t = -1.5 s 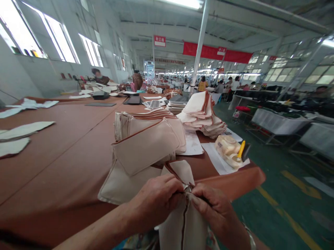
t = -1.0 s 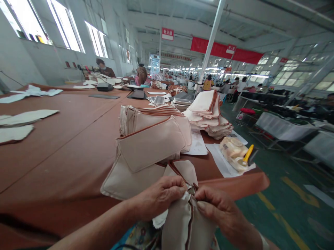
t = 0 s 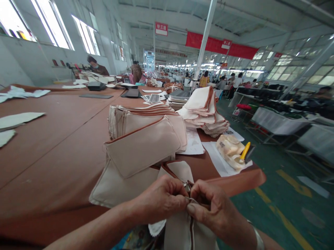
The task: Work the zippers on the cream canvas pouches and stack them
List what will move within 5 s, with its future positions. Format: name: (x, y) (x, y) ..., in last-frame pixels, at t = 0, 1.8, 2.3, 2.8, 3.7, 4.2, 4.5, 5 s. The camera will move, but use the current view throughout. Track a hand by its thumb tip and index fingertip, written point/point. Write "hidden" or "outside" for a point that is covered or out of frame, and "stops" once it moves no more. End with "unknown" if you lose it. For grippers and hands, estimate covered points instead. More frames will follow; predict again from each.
cream canvas pouch with brown zipper: (190, 231) (185, 230) (183, 234) (182, 241) (187, 242) (190, 242) (190, 235) (198, 242)
left hand: (188, 205)/(184, 210) (171, 201)/(176, 205) (184, 184)/(175, 209) (191, 208)/(169, 215) (182, 211)/(180, 218) (184, 211)/(181, 216) (185, 199)/(177, 213) (199, 214)/(180, 215)
right hand: (188, 208)/(195, 208) (190, 201)/(190, 204) (192, 208)/(188, 212) (194, 222)/(185, 218) (197, 220)/(198, 212) (192, 211)/(197, 222) (196, 208)/(203, 217) (198, 211)/(207, 218)

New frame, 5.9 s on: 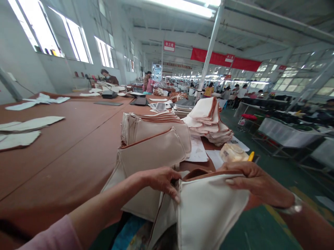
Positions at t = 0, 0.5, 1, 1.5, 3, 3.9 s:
cream canvas pouch with brown zipper: (209, 210) (227, 204) (220, 211) (201, 222) (197, 219) (185, 218)
cream canvas pouch with brown zipper: (164, 215) (157, 200) (150, 180) stops
left hand: (181, 201)/(180, 190) (144, 177)/(159, 170) (188, 200)/(188, 196) (207, 213)/(198, 209) (202, 201)/(200, 207) (184, 196)/(186, 202)
right hand: (230, 183)/(221, 180) (244, 175)/(231, 165) (245, 189)/(231, 180) (210, 208)/(205, 200) (210, 204)/(201, 198) (195, 198)/(192, 200)

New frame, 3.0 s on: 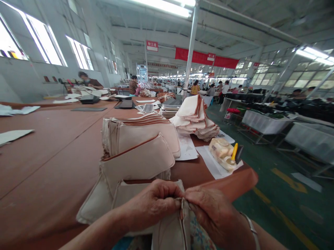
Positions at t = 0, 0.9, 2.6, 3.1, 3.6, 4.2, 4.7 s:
cream canvas pouch with brown zipper: (180, 228) (175, 235) hidden (186, 228) (180, 232) (184, 241) (187, 234)
left hand: (185, 207)/(184, 213) (169, 203)/(172, 209) unknown
right hand: (193, 207)/(184, 204) (180, 204)/(177, 206) unknown

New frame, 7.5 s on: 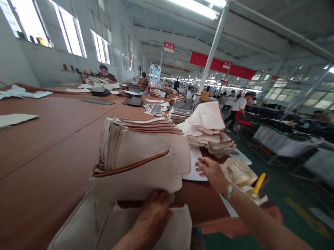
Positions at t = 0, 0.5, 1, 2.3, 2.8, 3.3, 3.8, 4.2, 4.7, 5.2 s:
cream canvas pouch with brown zipper: (146, 229) outside hidden hidden hidden hidden hidden hidden hidden hidden
left hand: (165, 213)/(172, 203) (195, 249)/outside unknown
right hand: (199, 161)/(198, 159) (220, 221)/(211, 211) unknown

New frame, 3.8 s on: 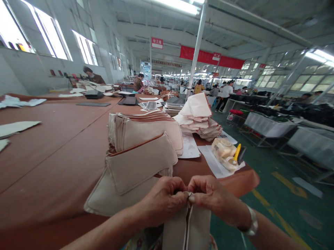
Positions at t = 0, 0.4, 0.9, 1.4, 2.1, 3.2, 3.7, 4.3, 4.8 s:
cream canvas pouch with brown zipper: (187, 226) (184, 227) (184, 228) (185, 226) (184, 232) (191, 240) (194, 237) (189, 235) (189, 229)
left hand: (184, 198)/(184, 202) (186, 199)/(185, 203) (182, 198)/(185, 203) (187, 195)/(185, 198) (186, 203)/(180, 209) (192, 215)/(183, 223) (190, 211)/(183, 218) (190, 206)/(183, 214) (179, 196)/(183, 205)
right hand: (187, 198)/(192, 199) (191, 199)/(192, 202) (189, 196)/(191, 201) (190, 197)/(193, 202) (190, 199)/(191, 203) (198, 201)/(197, 214) (196, 206)/(202, 217) (191, 204)/(195, 211) (199, 205)/(197, 209)

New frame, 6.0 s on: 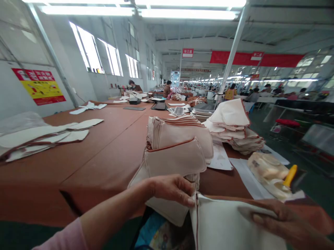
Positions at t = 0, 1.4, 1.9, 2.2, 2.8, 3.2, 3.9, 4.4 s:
cream canvas pouch with brown zipper: (232, 226) (241, 221) (242, 224) (238, 226) (231, 229) (230, 231) (243, 235) (244, 232)
left hand: (200, 207)/(197, 209) (237, 203)/(236, 205) (230, 196)/(228, 204) (239, 201)/(228, 205) (228, 201)/(227, 210) (237, 191)/(230, 213) (247, 213)/(237, 222) (250, 213)/(236, 218)
right hand: (252, 223)/(234, 209) (243, 196)/(244, 211) (235, 201)/(240, 206) (235, 200)/(239, 207) (231, 203)/(233, 210) (242, 218)/(234, 218) (252, 212)/(254, 229) (256, 205)/(252, 224)

